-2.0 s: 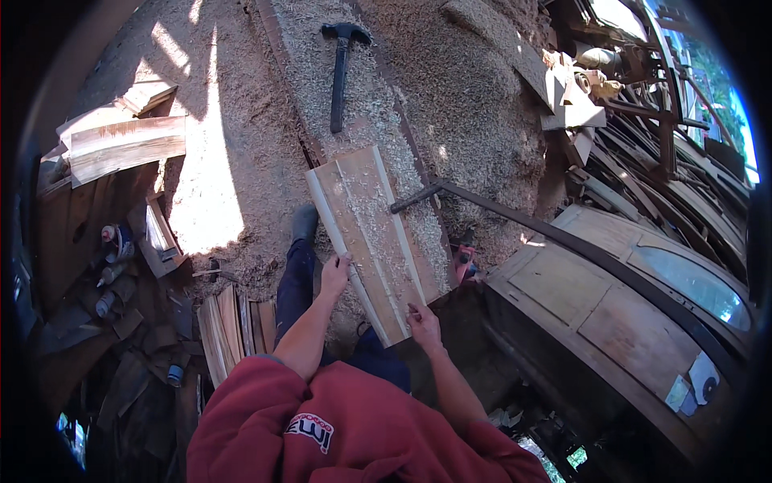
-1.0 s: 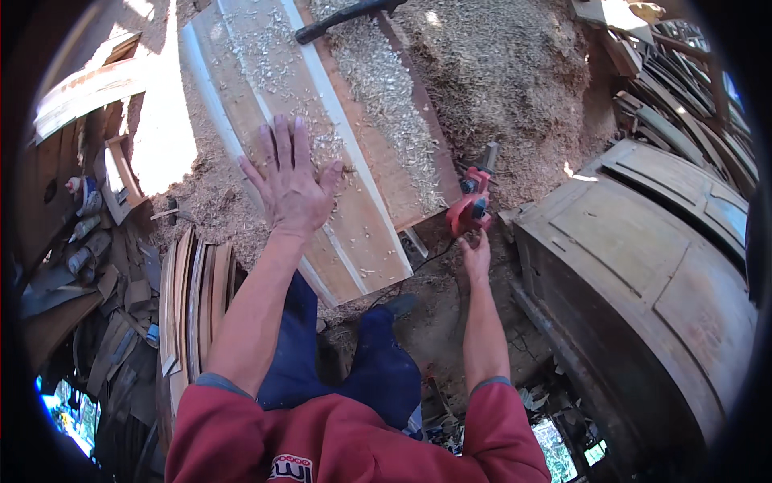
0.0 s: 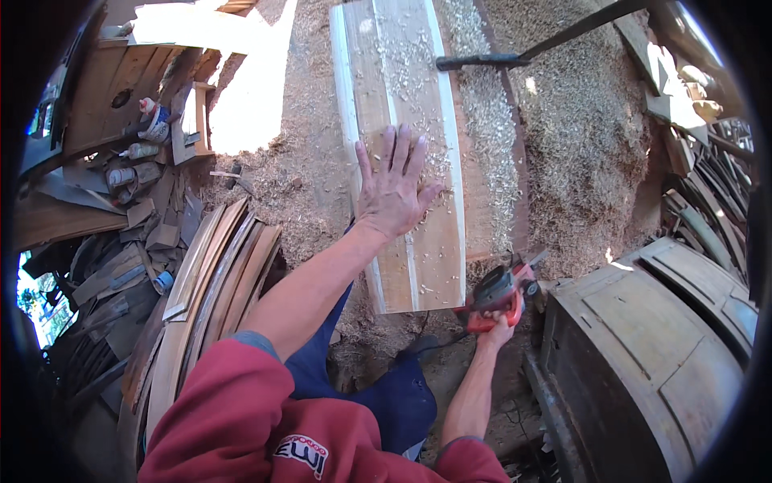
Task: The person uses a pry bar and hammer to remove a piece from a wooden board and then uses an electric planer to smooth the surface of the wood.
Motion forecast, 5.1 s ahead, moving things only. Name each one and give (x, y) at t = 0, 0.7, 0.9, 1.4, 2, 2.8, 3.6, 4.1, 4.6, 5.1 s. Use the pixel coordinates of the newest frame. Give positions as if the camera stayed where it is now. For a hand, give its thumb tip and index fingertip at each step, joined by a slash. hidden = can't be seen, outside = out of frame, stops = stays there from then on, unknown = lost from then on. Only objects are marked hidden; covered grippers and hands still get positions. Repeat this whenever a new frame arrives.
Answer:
red electric planer: (498, 293) (391, 398) (354, 383) (343, 344) (363, 328) (359, 274) (331, 94) (331, 35) outside (341, 108)
left hand: (438, 190)/(420, 143) (331, 294)/(319, 272) (305, 297)/(301, 281) (320, 303)/(326, 286) (333, 287)/(338, 270) (322, 232)/(327, 219) (305, 89)/(311, 88) (304, 34)/(311, 39) outside (310, 75)/(317, 75)
right hand: (496, 315)/(507, 305) (387, 415)/(392, 418) (361, 404)/(370, 406) (336, 382)/(372, 369) (359, 364)/(391, 348) (349, 314)/(383, 294) (309, 138)/(350, 103) (299, 53)/(329, 29) outside (319, 133)/(355, 93)

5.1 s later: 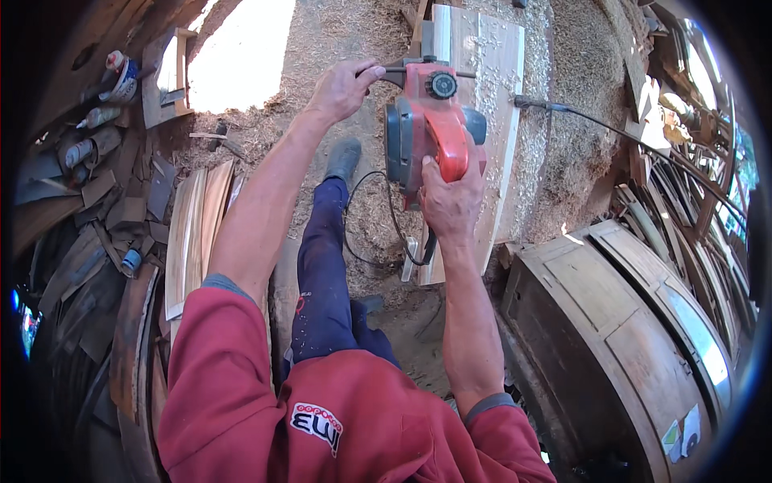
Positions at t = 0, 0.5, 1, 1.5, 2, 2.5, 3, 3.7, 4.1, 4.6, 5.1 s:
red electric planer: (434, 127) (423, 286) (420, 291) (424, 259) (430, 207) (435, 119) (439, 39) (441, 63) (432, 180) (422, 277) (418, 296)
left hand: (386, 71)/(378, 63) (385, 246)/(379, 228) (384, 259)/(376, 240) (380, 214)/(373, 195) (380, 156)/(372, 139) (383, 65)/(374, 58) outside (385, 9)/(383, 3) (391, 111)/(385, 103) (386, 231)/(381, 215) (385, 259)/(379, 242)
right hand: (431, 159)/(465, 129) (417, 313)/(440, 292) (414, 325)/(436, 305) (416, 293)/(444, 269) (419, 245)/(452, 216) (426, 155)/(458, 127) (433, 49)/(465, 29) (432, 59)/(441, 60) (433, 208)/(458, 180) (419, 305)/(443, 284) (419, 320)/(438, 304)

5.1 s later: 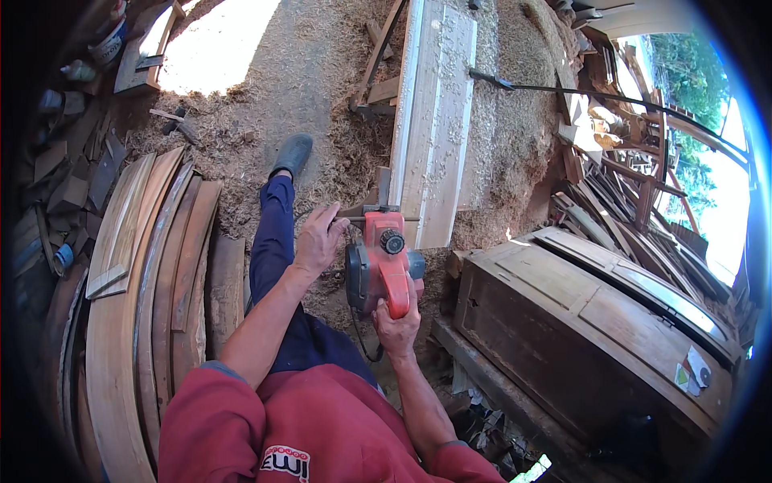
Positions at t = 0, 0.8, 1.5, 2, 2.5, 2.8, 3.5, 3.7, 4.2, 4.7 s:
red electric planer: (384, 266) (397, 159) (411, 36) outside (410, 29) (398, 116) (382, 266) (385, 276) (385, 249) (389, 215)
left hand: (345, 220)/(338, 205) (356, 107)/(344, 97) (389, 182)/(385, 186) (413, 145)/(401, 154) (335, 171)/(327, 171) (256, 153)/(253, 152) (347, 205)/(339, 195) (355, 229)/(346, 216) (354, 198)/(346, 187) (358, 157)/(349, 148)
right hand: (385, 300)/(405, 275) (396, 187)/(423, 159) (412, 46)/(430, 32) outside (420, 23)/(423, 16) (407, 125)/(417, 107) (388, 298)/(409, 272) (388, 310)/(409, 286) (389, 285)/(411, 259) (389, 248)/(413, 219)

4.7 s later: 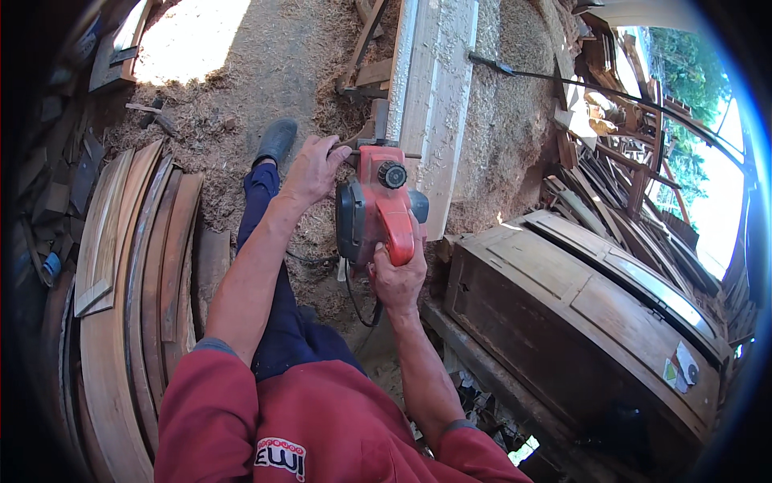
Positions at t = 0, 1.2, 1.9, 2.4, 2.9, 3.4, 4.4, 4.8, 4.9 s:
red electric planer: (380, 211) (402, 38) outside (402, 88) (381, 235) (375, 259) (385, 155) (392, 87) (396, 70)
left hand: (346, 149)/(336, 138) outside outside (377, 23)/(369, 31) (346, 175)/(340, 162) (343, 208)/(335, 195) (349, 95)/(339, 88) (354, 33)/(346, 33) (358, 18)/(350, 19)
right hand: (380, 247)/(406, 216) (401, 40)/(428, 23) outside (407, 101)/(427, 73) (382, 273)/(409, 238) (375, 301)/(401, 270) (381, 191)/(416, 152) (390, 109)/(426, 76) (394, 86)/(431, 57)

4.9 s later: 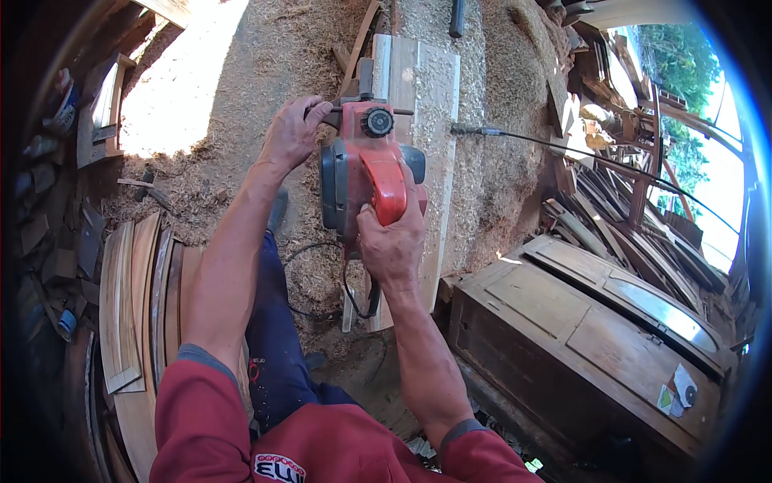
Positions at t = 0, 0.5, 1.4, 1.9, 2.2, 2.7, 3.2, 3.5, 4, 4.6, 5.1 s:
red electric planer: (369, 173) (376, 79) (422, 292) (484, 378) (470, 379) (401, 383) (374, 358) (372, 342) (374, 260) (369, 302) (369, 358)
wide wooden board with pale stripes: (431, 163) (431, 163) (431, 163) (394, 213) (398, 220) (411, 236) stops
left hand: (325, 105)/(318, 101) (336, 28)/(329, 29) (151, 272)/(157, 267) (363, 301)/(352, 296) (373, 297)/(360, 296) (301, 314)/(287, 298) (338, 327)/(329, 308) (332, 304)/(324, 285) (326, 193)/(317, 181) (331, 240)/(322, 227) (343, 318)/(331, 304)
right hand: (366, 207)/(403, 162) (373, 97)/(411, 58) (445, 351)/(461, 314) (492, 404)/(500, 387) (480, 410)/(485, 400) (407, 423)/(417, 415) (371, 389)/(394, 368) (370, 374)/(395, 350) (370, 294)/(406, 261) (373, 335)/(393, 303) (378, 386)/(401, 362)

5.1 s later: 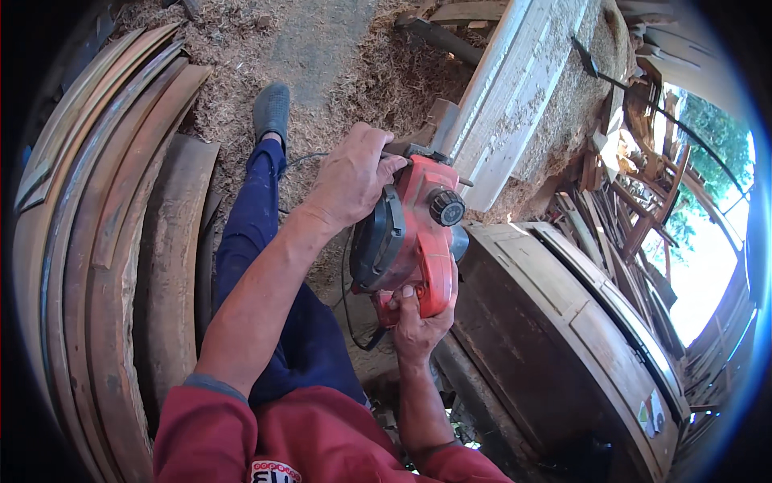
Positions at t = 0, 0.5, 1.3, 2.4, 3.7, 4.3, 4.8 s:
red electric planer: (410, 235) (441, 175) (466, 125) (473, 112) outside (504, 44) (434, 190)
left hand: (397, 160)/(387, 135) (431, 95)/(419, 74) (460, 31)/(441, 23) (436, 23)/outside (453, 159)/(431, 158) (384, 233)/(367, 231) (304, 117)/(288, 106)
right hand: (404, 289)/(445, 259) (441, 236)/(478, 207) (486, 155)/(502, 132) (493, 140)/(494, 136) outside (531, 48)/(532, 54) (433, 231)/(454, 210)

